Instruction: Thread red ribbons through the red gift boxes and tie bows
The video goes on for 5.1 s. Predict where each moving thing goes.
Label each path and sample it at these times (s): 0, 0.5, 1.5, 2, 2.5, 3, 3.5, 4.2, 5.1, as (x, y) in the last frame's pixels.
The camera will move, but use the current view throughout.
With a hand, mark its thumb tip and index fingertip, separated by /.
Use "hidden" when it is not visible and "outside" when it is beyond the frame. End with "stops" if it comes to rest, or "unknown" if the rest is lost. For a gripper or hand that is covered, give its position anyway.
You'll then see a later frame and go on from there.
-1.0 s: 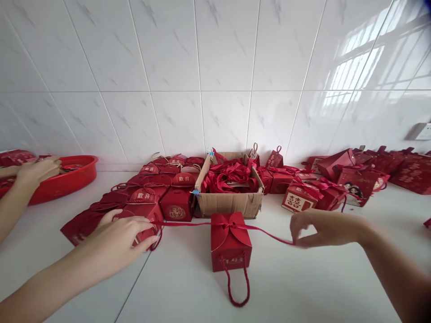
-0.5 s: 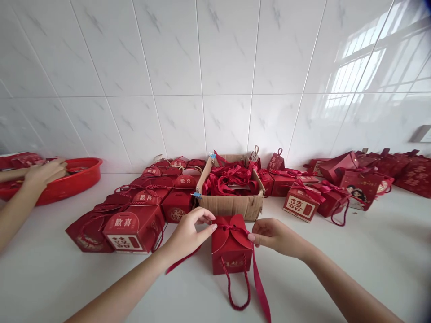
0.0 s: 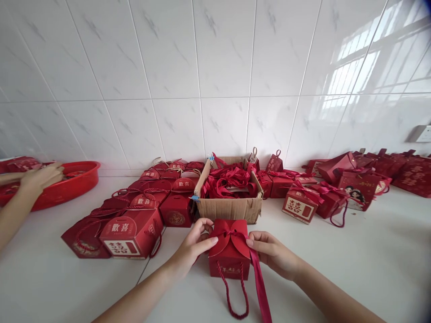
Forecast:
red gift box with round gold emblem and cord handle: (229, 250) (229, 250) (229, 250) (229, 250) (229, 250) (229, 250) (229, 250) (249, 274) (246, 274)
red satin ribbon: (229, 233) (230, 237) (231, 235) (239, 242) (253, 233) (250, 235) (242, 239) (245, 247) (245, 239)
left hand: (218, 237)/(214, 228) (219, 239)/(215, 242) (215, 232)/(197, 240) (222, 236)/(207, 251) (248, 235)/(248, 219) (245, 236)/(240, 234) (232, 238)/(225, 245) (237, 232)/(251, 252) (239, 245)/(234, 251)
right hand: (247, 240)/(254, 250) (245, 241)/(261, 251) (257, 233)/(267, 239) (261, 229)/(266, 245) (263, 235)/(253, 232) (253, 239)/(250, 245) (249, 235)/(247, 245) (245, 245)/(242, 253) (247, 237)/(254, 238)

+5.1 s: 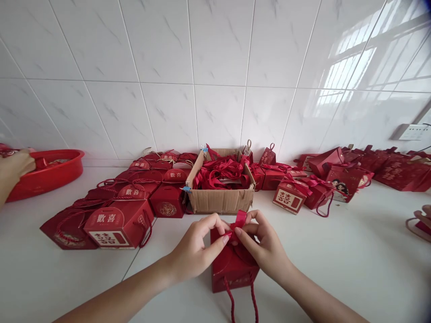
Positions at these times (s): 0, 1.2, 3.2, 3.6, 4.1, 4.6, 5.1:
red satin ribbon: (235, 229) (234, 230) (236, 255) (236, 252) (236, 254) (238, 253) (238, 250)
left hand: (228, 235)/(224, 240) (232, 231)/(238, 233) (220, 232)/(226, 237) (213, 236)/(226, 242) (223, 239)/(227, 247) (229, 241)/(225, 244) (234, 243)/(222, 242)
right hand: (237, 227)/(244, 227) (236, 232)/(230, 239) unknown

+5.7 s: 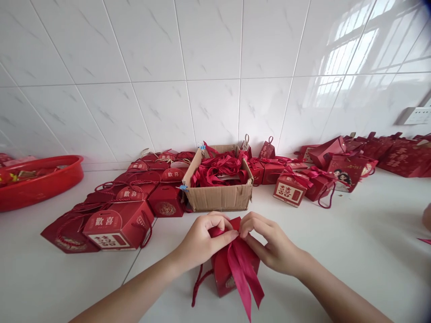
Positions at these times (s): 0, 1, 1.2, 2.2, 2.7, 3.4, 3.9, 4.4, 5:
red gift box with round gold emblem and cord handle: (235, 259) (233, 257) (233, 258) (232, 260) (231, 275) (232, 276) (232, 275) (228, 273) (219, 253)
red satin ribbon: (236, 243) (237, 239) (237, 239) (232, 243) (231, 256) (230, 257) (230, 257) (229, 251) (225, 237)
left hand: (236, 233)/(216, 239) (238, 234)/(219, 242) (237, 235)/(220, 243) (218, 235)/(217, 243) (215, 244)/(221, 252) (215, 236)/(214, 244) (215, 235)/(213, 243) (227, 246)/(211, 246) (226, 231)/(217, 227)
right hand: (247, 236)/(244, 241) (246, 231)/(247, 233) (247, 231)/(252, 237) (248, 229)/(251, 233) (233, 254)/(233, 254) (236, 257)/(235, 260) (235, 256)/(235, 260) (243, 247)/(235, 237) (239, 229)/(241, 234)

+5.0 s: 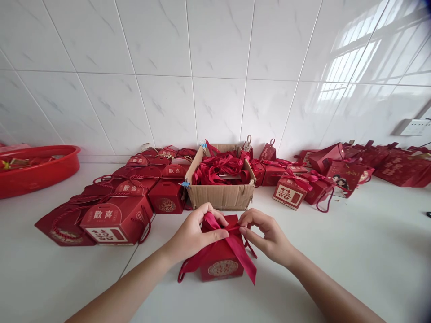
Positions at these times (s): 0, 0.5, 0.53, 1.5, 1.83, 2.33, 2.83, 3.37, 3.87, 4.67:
red gift box with round gold emblem and cord handle: (222, 251) (222, 254) (222, 254) (221, 250) (223, 249) (285, 190) (265, 187) stops
red satin ribbon: (228, 235) (230, 237) (230, 237) (228, 235) (225, 232) (293, 169) (265, 174) stops
left hand: (229, 230)/(220, 226) (231, 231)/(218, 229) (231, 232)/(218, 229) (229, 228)/(215, 225) (225, 222)/(216, 212) (203, 206)/(212, 215) (217, 217)/(221, 226) (220, 220)/(223, 228) (219, 218)/(223, 228) (224, 223)/(226, 236)
right hand: (242, 228)/(244, 233) (245, 225)/(247, 232) (246, 225)/(247, 232) (243, 223)/(246, 228) (241, 272)/(231, 217) (293, 200)/(305, 181) (263, 196)/(276, 186) (285, 192)/(286, 189) (300, 187)/(305, 186) (293, 190)/(293, 193)

